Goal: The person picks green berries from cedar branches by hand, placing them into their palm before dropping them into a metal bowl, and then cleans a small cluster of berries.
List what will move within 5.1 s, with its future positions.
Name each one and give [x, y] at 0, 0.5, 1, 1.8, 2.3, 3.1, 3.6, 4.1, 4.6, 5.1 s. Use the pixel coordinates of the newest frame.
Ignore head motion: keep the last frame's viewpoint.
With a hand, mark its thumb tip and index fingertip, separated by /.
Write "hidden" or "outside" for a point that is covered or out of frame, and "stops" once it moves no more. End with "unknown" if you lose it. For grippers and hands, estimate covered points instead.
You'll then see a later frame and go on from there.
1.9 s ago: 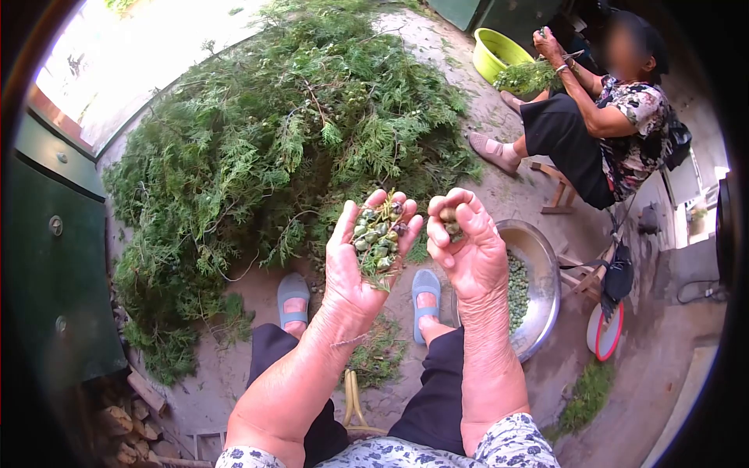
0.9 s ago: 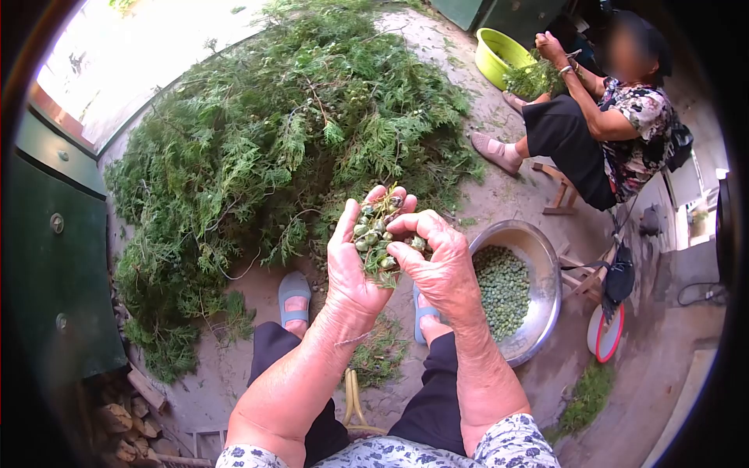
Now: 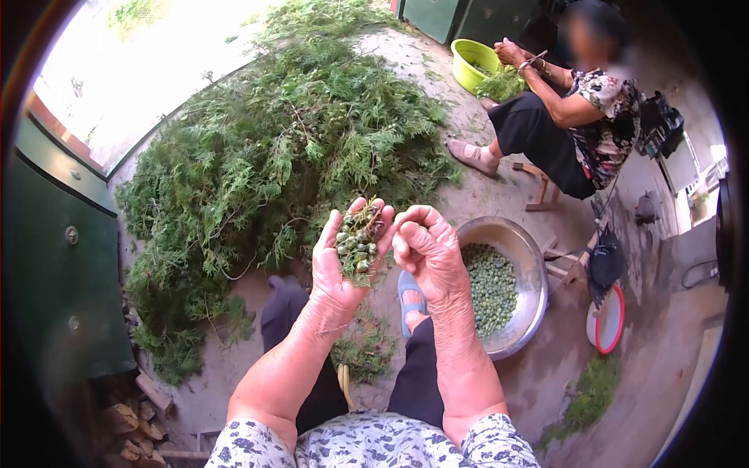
handful of green berries and cedar sprigs: [358, 242] [333, 336] [315, 381] [343, 405] [338, 405] [334, 398] stops
small handful of green berries: [383, 279] [379, 350] [436, 360] hidden hidden hidden hidden hidden hidden hidden
left hand: [335, 210]/[362, 201] [308, 306]/[333, 293] [288, 355]/[312, 347] [327, 376]/[354, 377] [326, 376]/[350, 374] [313, 369]/[340, 363] stops
right hand: [405, 226]/[405, 215] [351, 344]/[351, 333] [447, 351]/[441, 344] [367, 405]/[355, 383] [358, 395]/[351, 389] [351, 411]/[351, 405] [356, 406]/[354, 399] [354, 409]/[353, 403] [387, 392]/[384, 384] [393, 393]/[388, 386]

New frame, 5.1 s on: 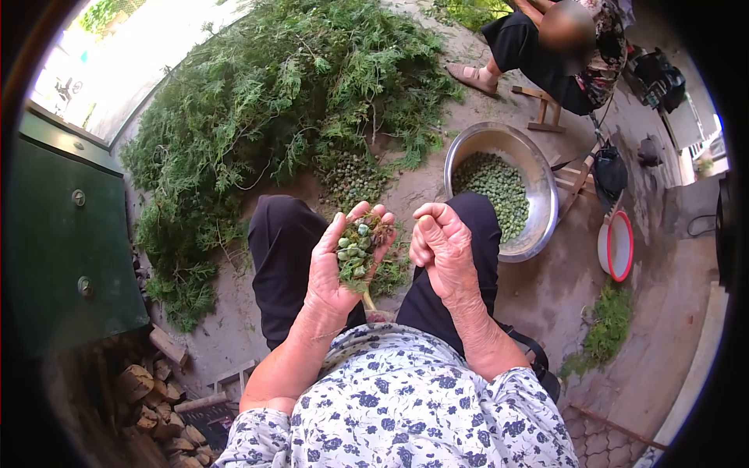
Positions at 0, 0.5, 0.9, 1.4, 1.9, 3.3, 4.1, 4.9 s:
handful of green berries and cedar sprigs: [359, 249] [369, 250] [364, 251] [363, 262] [375, 260] [366, 255] [370, 260] [373, 263]
left hand: [339, 214]/[363, 206] [343, 213]/[373, 205] [337, 213]/[374, 202] [341, 222]/[379, 212] [353, 225]/[387, 218] [343, 222]/[372, 211] [351, 224]/[379, 216] [358, 226]/[386, 228]
right hand: [426, 217]/[418, 216] [548, 173]/[557, 165] [416, 237]/[413, 219] [384, 240]/[373, 229] [402, 220]/[400, 214] [413, 225]/[414, 214] [393, 229]/[388, 215] [394, 245]/[382, 232]

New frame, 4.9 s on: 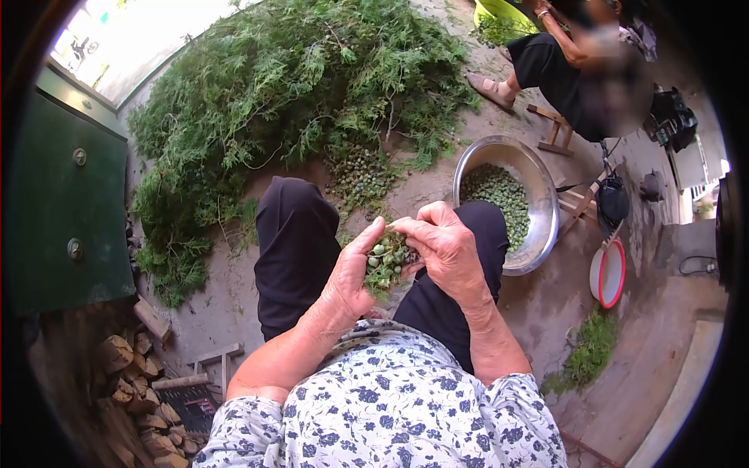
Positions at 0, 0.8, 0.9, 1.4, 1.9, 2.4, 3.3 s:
handful of green berries and cedar sprigs: [386, 257] [392, 245] [396, 244] [388, 260] [392, 249] [397, 252] [390, 254]
left hand: [376, 218]/[404, 224] [362, 202]/[405, 202] [364, 201]/[409, 203] [366, 204]/[412, 210] [379, 209]/[401, 213] [389, 213]/[406, 214] [365, 200]/[409, 208]
right hand: [411, 241]/[402, 226] [545, 195]/[554, 181] [546, 198]/[554, 185] [397, 238]/[396, 225] [415, 218]/[410, 205] [420, 220]/[419, 206] [399, 229]/[402, 219]

